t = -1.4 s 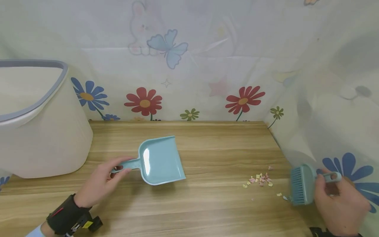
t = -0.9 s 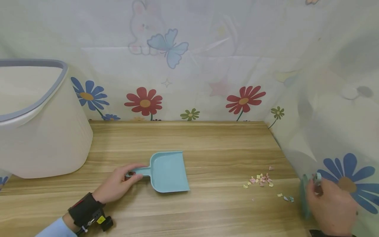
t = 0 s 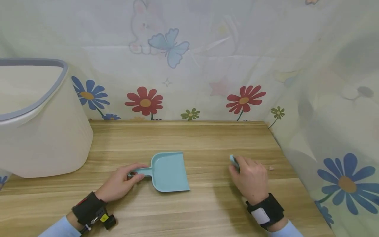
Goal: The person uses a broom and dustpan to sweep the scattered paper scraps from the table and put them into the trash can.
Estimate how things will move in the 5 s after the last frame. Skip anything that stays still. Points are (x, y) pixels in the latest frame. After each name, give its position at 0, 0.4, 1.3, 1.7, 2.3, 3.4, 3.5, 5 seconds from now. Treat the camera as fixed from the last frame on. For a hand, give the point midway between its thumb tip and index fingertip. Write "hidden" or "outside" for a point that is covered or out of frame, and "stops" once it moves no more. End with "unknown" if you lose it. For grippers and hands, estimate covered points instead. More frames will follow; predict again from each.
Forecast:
small light blue hand broom: (235, 166) (224, 164) (265, 159) (242, 164) (257, 188) (217, 160) (214, 160) (218, 148)
pile of colorful paper scraps: (239, 180) (218, 168) (218, 168) (218, 168) (218, 168) (211, 162) (207, 161) (203, 164)
right hand: (237, 160) (226, 149) (266, 154) (248, 156) (262, 171) (217, 141) (213, 141) (222, 140)

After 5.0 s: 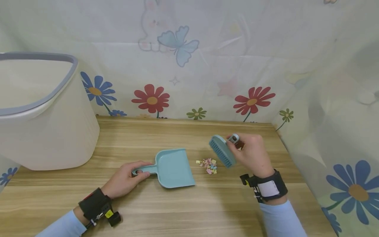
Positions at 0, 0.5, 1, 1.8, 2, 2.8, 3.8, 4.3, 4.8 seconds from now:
small light blue hand broom: (224, 149) (219, 160) (203, 161) (198, 153) (200, 154) (196, 154) (192, 158) (208, 155) (226, 160)
pile of colorful paper scraps: (208, 165) (208, 165) (196, 166) (179, 165) stops
right hand: (229, 142) (222, 145) (205, 146) (202, 140) (202, 142) (203, 138) (199, 140) (216, 138) (237, 144)

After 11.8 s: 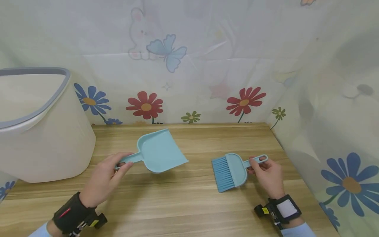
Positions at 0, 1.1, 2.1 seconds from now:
light blue dustpan: (159, 151) (177, 167) hidden
left hand: (138, 157) (161, 173) unknown

